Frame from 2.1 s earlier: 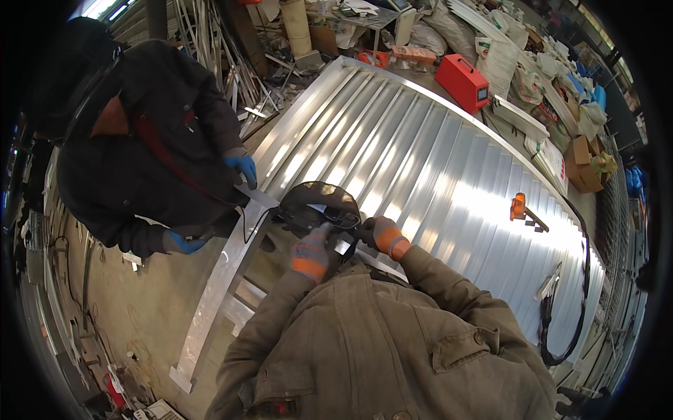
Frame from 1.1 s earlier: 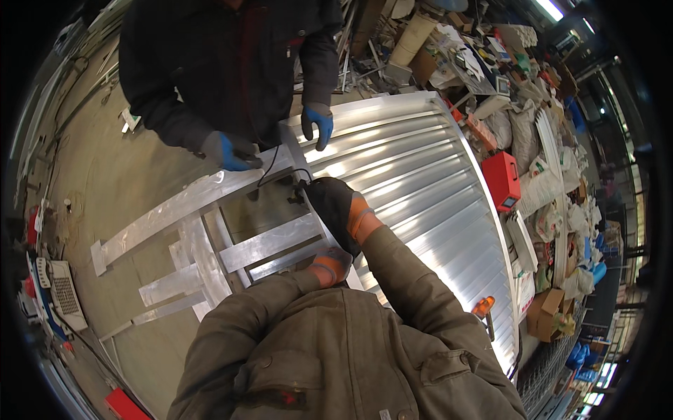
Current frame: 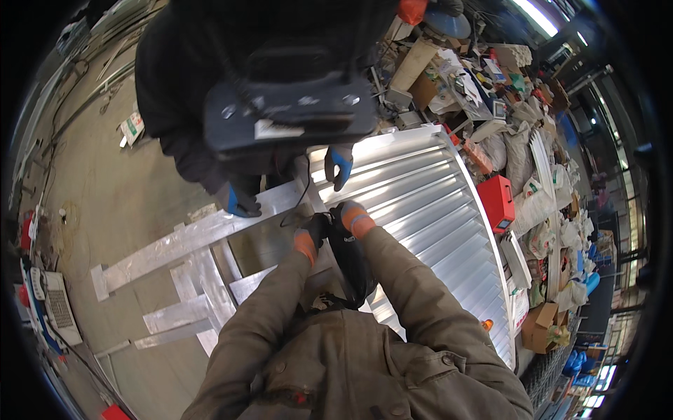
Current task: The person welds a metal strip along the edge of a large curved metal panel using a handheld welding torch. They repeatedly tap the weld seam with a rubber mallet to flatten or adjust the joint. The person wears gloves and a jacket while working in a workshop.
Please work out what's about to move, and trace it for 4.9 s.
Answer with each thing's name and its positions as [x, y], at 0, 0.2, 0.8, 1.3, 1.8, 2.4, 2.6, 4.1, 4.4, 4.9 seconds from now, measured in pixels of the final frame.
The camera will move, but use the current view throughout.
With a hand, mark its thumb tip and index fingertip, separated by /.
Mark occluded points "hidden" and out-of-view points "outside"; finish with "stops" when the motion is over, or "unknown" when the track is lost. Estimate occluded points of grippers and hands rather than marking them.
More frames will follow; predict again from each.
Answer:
black head-worn visor with straps: [350, 257] [348, 254] [338, 248] [337, 245] [318, 236] [248, 230] [245, 218] [171, 173] [171, 173] hidden
left hand: [324, 222]/[329, 226] [332, 226]/[337, 220] [331, 212]/[335, 211] [316, 231]/[321, 229] [324, 239]/[328, 230] [255, 206]/[275, 197] [261, 194]/[275, 183] [360, 348]/[369, 336] [378, 358]/[383, 352] [388, 375]/[391, 363]
right hand: [328, 214]/[337, 214] [324, 217]/[333, 216] [350, 228]/[346, 221] [356, 256]/[364, 251] [319, 276]/[320, 265] [297, 283]/[289, 272] [300, 282]/[295, 272] [395, 364]/[393, 355] [397, 387]/[397, 382] [408, 402]/[409, 397]

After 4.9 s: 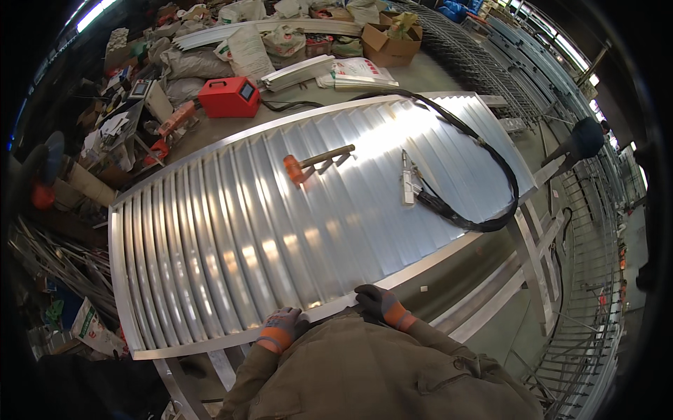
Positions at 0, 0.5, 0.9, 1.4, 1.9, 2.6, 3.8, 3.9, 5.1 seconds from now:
silver handheld welding torch: [408, 183] [408, 183] [407, 184] [408, 181] [407, 185] [407, 185] [396, 196] [395, 195] [360, 186]
left hand: [307, 324]/[300, 311] [361, 323]/[351, 310] [373, 311]/[360, 300] [322, 281]/[315, 269] [325, 263]/[323, 247] [327, 269]/[331, 268] [329, 268]/[335, 268] stops
right hand: [359, 298]/[358, 290] [437, 218]/[435, 210] [436, 208]/[436, 196] [426, 205]/[423, 192] [426, 204]/[422, 190] [421, 204]/[419, 186] [424, 216]/[412, 195] [421, 214]/[410, 192] [331, 168]/[324, 153]

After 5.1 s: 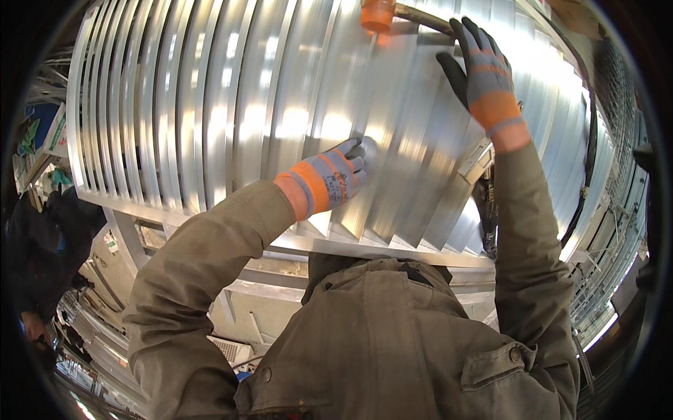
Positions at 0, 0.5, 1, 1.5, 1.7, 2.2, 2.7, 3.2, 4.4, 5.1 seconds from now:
silver handheld welding torch: [478, 161] [478, 161] [478, 161] [478, 161] [478, 161] [478, 161] [478, 161] [478, 161] [493, 210] [302, 240]
orange rubber mallet: [395, 13] [407, 105] [368, 228] [360, 233] [357, 238] [405, 188] [514, 67] stops
left hand: [333, 185]/[338, 187] [334, 185]/[341, 188] [334, 187]/[342, 186] [335, 186]/[340, 187] [334, 186]/[340, 186] [333, 186]/[340, 188] [181, 205]/[164, 209] [173, 219]/[188, 200] [161, 217]/[183, 209] [161, 212]/[190, 213]
right hand: [445, 50]/[453, 21] [432, 155]/[431, 130] [393, 249]/[388, 234] [388, 252]/[385, 233] [386, 254]/[384, 236] [426, 205]/[433, 186] [525, 90]/[530, 81] [520, 141]/[529, 126] [495, 239]/[507, 205] [386, 257]/[372, 239]

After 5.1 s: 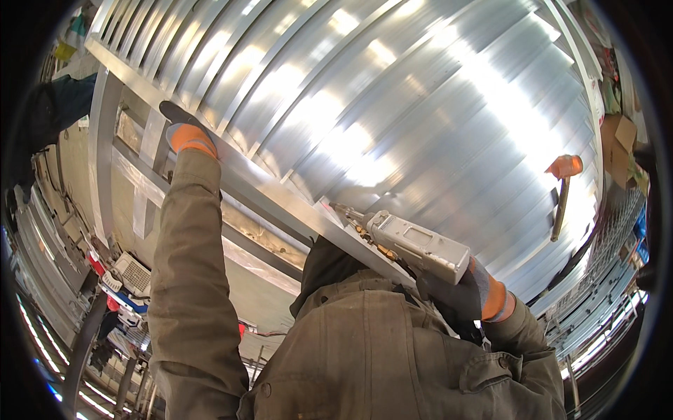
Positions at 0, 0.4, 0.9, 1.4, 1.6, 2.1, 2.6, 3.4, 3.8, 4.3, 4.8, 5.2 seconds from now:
silver handheld welding torch: [412, 244] [397, 234] [393, 235] [392, 235] [392, 236] [395, 236] [399, 240] [408, 252] [410, 261] [459, 280] [464, 285] [466, 281]
left hand: [164, 103]/[191, 122] [165, 103]/[187, 128] [168, 100]/[190, 125] [167, 99]/[192, 121] [169, 96]/[193, 124] [168, 98]/[197, 125] [168, 96]/[195, 123] [170, 97]/[196, 118] [172, 95]/[198, 116] [233, 93]/[201, 73] [404, 194]/[420, 198] [399, 201]/[405, 204]
right hand: [419, 282]/[408, 258] [408, 267]/[396, 250] [405, 272]/[393, 254] [407, 279]/[392, 261] [406, 275]/[394, 261] [411, 271]/[394, 245] [414, 273]/[398, 252] [420, 282]/[405, 258] [421, 287]/[406, 263] [450, 313]/[445, 287] [453, 319]/[450, 290] [450, 316]/[448, 283]

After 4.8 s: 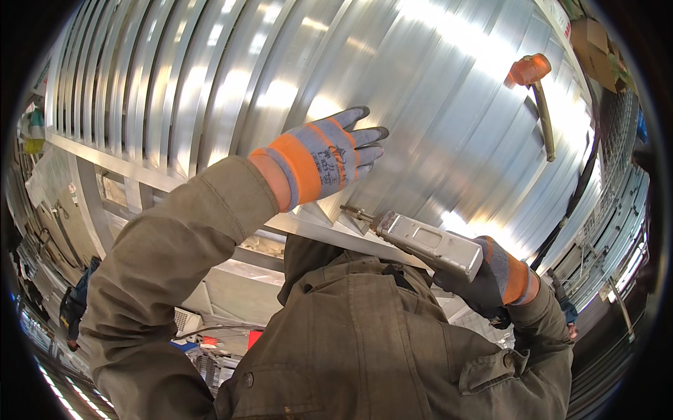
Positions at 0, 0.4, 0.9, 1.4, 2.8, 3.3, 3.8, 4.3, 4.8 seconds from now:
silver handheld welding torch: [425, 243] [421, 241] [419, 236] [418, 235] [378, 224] [370, 224] stops
left hand: [345, 162]/[366, 160] [347, 170]/[357, 171] [369, 161]/[368, 168] [367, 165]/[372, 166] [366, 166]/[371, 166] [356, 173]/[387, 160] unknown
right hand: [436, 283]/[425, 250] [431, 280]/[419, 243] [428, 275]/[417, 242] [427, 273]/[415, 241] [390, 257]/[382, 243] [380, 254]/[374, 241] [375, 251]/[366, 236] [372, 251]/[365, 234] [378, 255]/[374, 238]

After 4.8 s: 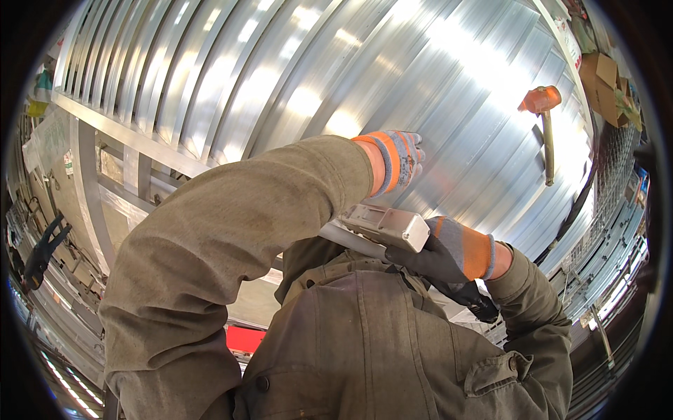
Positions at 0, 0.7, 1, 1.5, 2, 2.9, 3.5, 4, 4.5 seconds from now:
silver handheld welding torch: [384, 225] [392, 230] [397, 233] [402, 238] [417, 243] [454, 250] [452, 249] [435, 243] [417, 235]
left hand: [370, 175]/[400, 169] [374, 171]/[389, 170] [373, 167]/[381, 170] [374, 162]/[379, 164] [378, 168]/[387, 166] [405, 173]/[403, 176] [402, 175]/[401, 179] [401, 179]/[405, 181] [407, 184]/[413, 181]
right hand: [391, 255]/[385, 239] [399, 261]/[393, 249] [404, 263]/[396, 248] [411, 269]/[401, 252] [427, 273]/[412, 256] [461, 278]/[447, 258] [459, 280]/[445, 259] [444, 271]/[430, 257] [427, 260]/[414, 252]

